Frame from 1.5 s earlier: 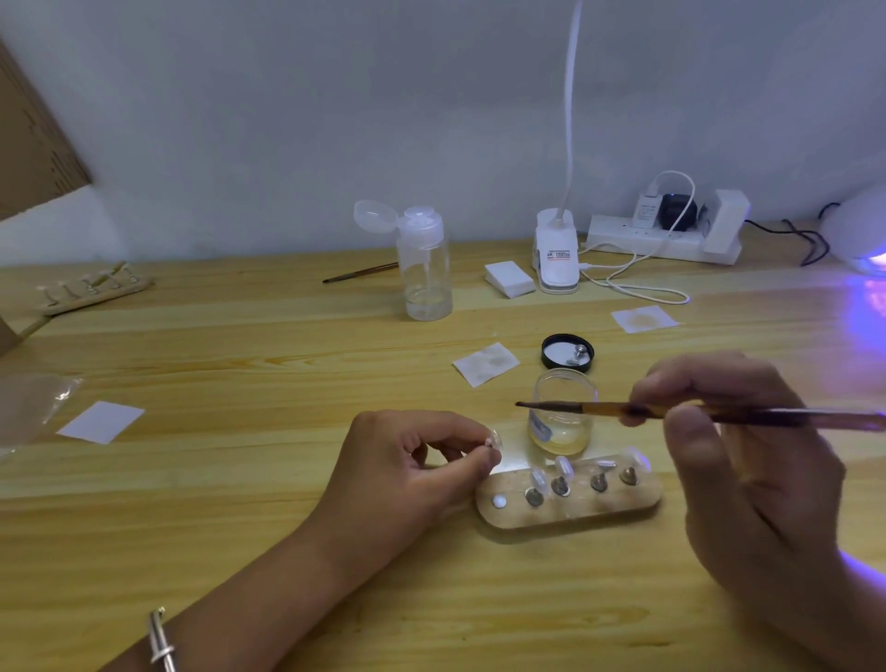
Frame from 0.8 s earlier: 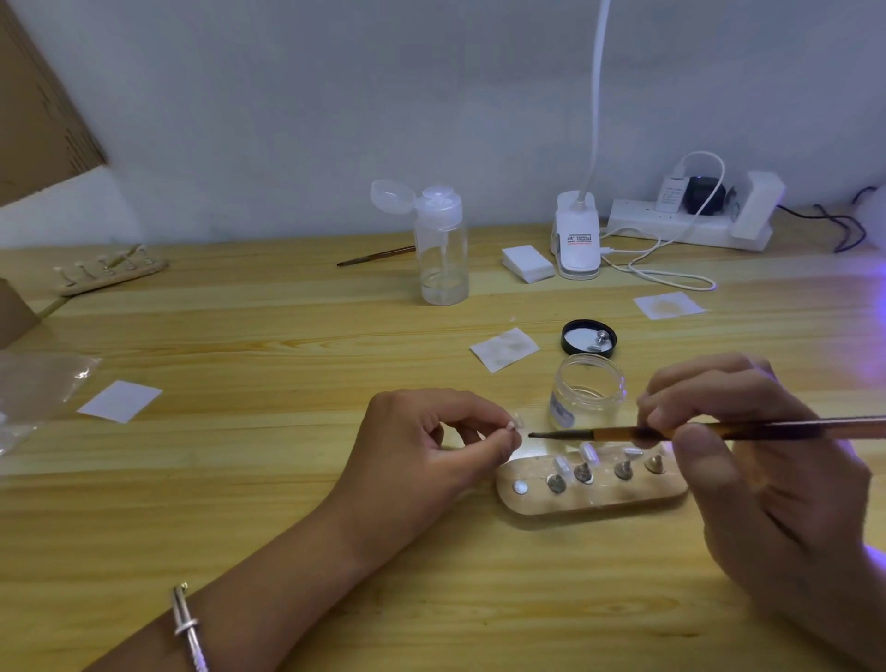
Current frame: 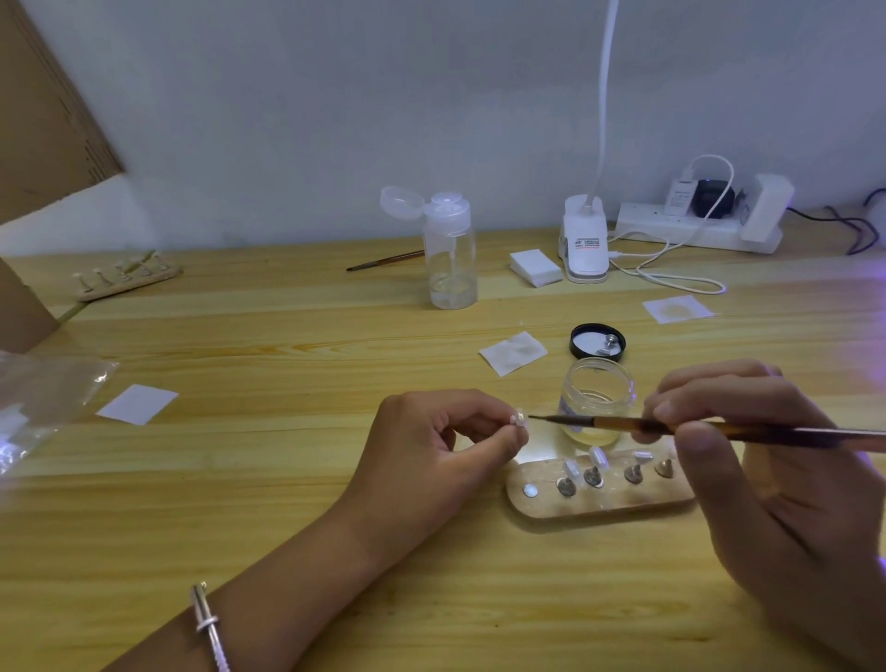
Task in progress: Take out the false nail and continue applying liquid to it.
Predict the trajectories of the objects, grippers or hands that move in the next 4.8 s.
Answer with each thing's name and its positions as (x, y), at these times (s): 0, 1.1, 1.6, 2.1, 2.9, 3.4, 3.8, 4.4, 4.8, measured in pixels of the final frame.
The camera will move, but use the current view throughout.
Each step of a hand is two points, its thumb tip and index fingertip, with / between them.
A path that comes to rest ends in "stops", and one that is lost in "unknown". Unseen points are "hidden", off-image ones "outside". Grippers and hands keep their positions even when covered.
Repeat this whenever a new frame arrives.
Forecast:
brown-handled nail brush: (720, 431) (722, 422) (694, 435) (739, 403) (695, 441) (712, 438) (753, 409) (766, 345) (684, 356)
false nail on metal peg: (519, 420) (525, 429) (522, 430) (519, 427) (522, 427) (520, 425) (526, 428) (540, 472) (539, 477)
left hand: (528, 424)/(533, 414) (527, 444)/(535, 444) (528, 446)/(535, 444) (524, 438)/(529, 433) (526, 441)/(529, 443) (523, 437)/(528, 431) (531, 441)/(536, 437) (571, 496)/(562, 464) (583, 493)/(579, 474)
right hand: (698, 411)/(665, 409) (704, 399)/(664, 402) (685, 409)/(649, 415) (720, 387)/(692, 387) (675, 418)/(641, 412) (689, 415)/(652, 413) (729, 388)/(697, 396) (744, 329)/(720, 341) (668, 350)/(647, 364)

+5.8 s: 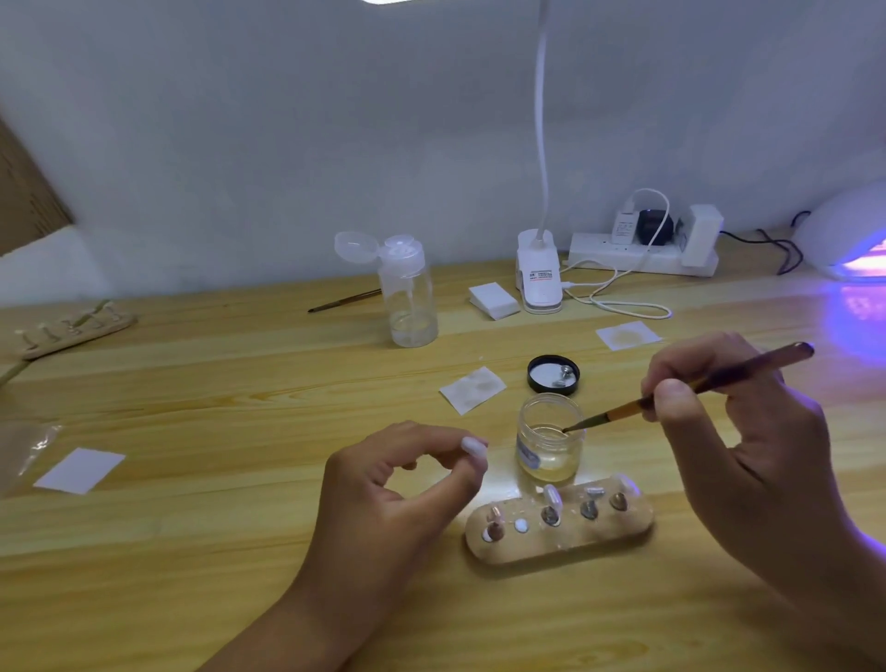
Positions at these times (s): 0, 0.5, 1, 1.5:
brown-handled nail brush: (689, 388) (733, 387) (704, 402) hidden
left hand: (485, 462)/(489, 459) (472, 449)/(481, 452) (479, 455)/(490, 454) unknown
right hand: (668, 380)/(650, 396) (703, 381)/(679, 398) (701, 388)/(661, 381) unknown

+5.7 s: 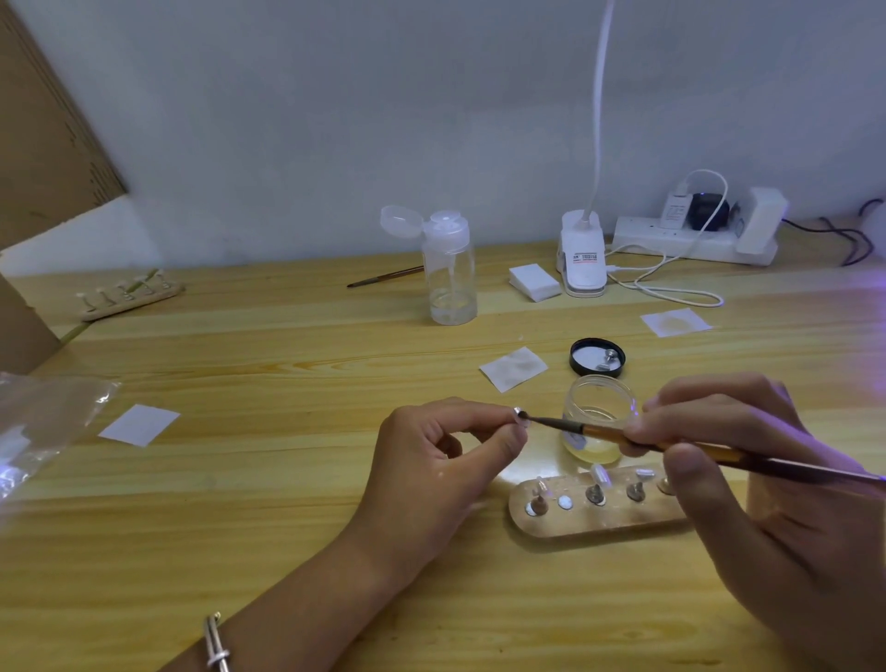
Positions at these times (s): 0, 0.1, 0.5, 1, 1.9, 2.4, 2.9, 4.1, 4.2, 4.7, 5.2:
brown-handled nail brush: hidden hidden (721, 459) (713, 453) (733, 459) (713, 437) (712, 457) (700, 452) (694, 459) (724, 458) (696, 463)

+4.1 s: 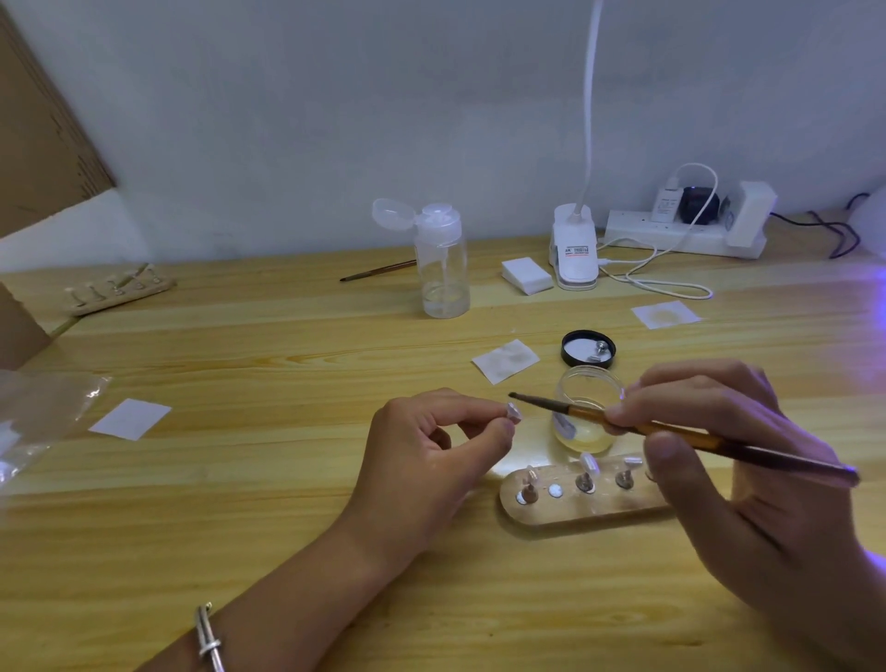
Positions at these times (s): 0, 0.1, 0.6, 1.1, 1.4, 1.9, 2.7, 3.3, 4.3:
brown-handled nail brush: (684, 436) (679, 444) (707, 442) (680, 447) (682, 441) (696, 429) (685, 432) (693, 428) (709, 451)
right hand: (660, 416)/(620, 413) (647, 425)/(619, 424) (660, 421)/(636, 426) (648, 420)/(618, 423) (661, 414)/(619, 414) (671, 406)/(631, 405) (657, 410)/(623, 414) (668, 405)/(628, 409) (679, 418)/(630, 426)

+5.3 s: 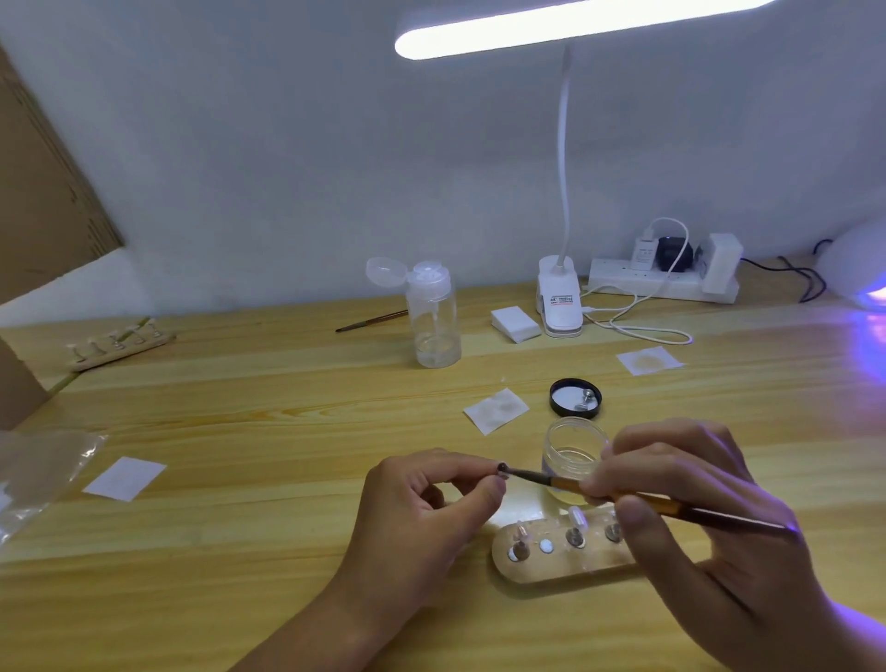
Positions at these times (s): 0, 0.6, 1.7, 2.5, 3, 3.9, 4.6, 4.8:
brown-handled nail brush: (651, 503) (662, 492) (674, 498) (653, 491) (654, 498) (666, 492) (655, 500) (672, 500)
right hand: (638, 471)/(592, 482) (642, 467)/(605, 465) (649, 468)/(612, 473) (630, 469)/(599, 465) (628, 477)/(597, 470) (642, 469)/(604, 466) (632, 475)/(595, 477) (646, 474)/(605, 470)

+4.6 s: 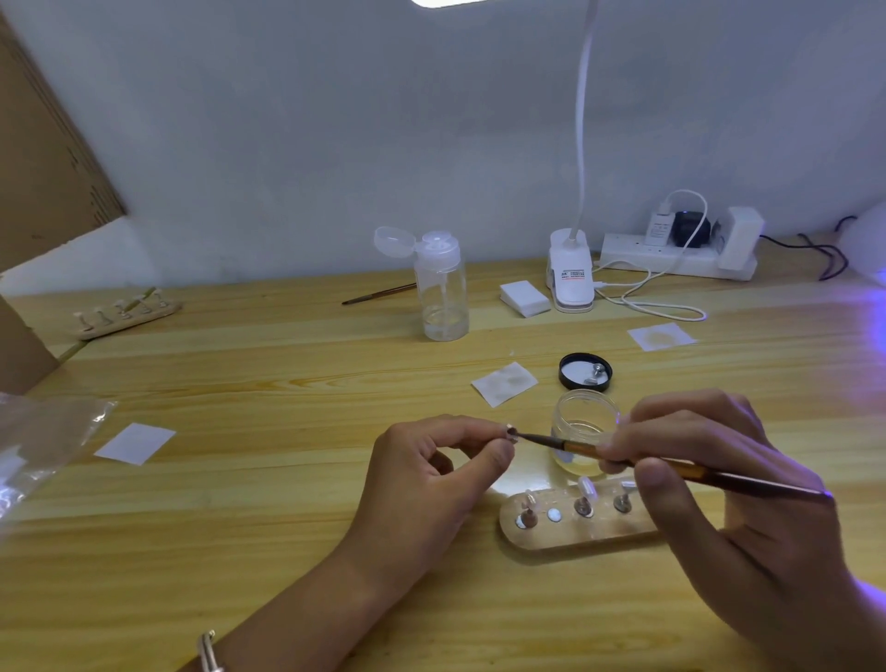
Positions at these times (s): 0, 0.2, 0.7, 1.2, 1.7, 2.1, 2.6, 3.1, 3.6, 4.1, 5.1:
brown-handled nail brush: (671, 467) (690, 467) (661, 462) (662, 466) (690, 467) (676, 468) (671, 469) (675, 470) (686, 481) (683, 470) (672, 396)
false nail on metal peg: (509, 432) (512, 434) (511, 436) (509, 433) (508, 431) (510, 433) (510, 432) (509, 432) (506, 430) (506, 430) (554, 498)
left hand: (513, 442)/(522, 434) (511, 440)/(524, 434) (510, 442)/(526, 436) (511, 442)/(524, 438) (507, 440)/(519, 436) (505, 439)/(517, 437) (507, 439)/(518, 437) (512, 439)/(519, 434) (513, 436)/(519, 433) (515, 439)/(523, 431) (572, 513)/(571, 503)
right hand: (649, 442)/(610, 445) (665, 440)/(620, 437) (636, 444)/(605, 435) (642, 443)/(607, 434) (667, 438)/(622, 438) (657, 438)/(613, 440) (653, 439)/(608, 445) (659, 446)/(614, 446) (663, 449)/(618, 445) (663, 445)/(621, 436) (662, 384)/(634, 400)

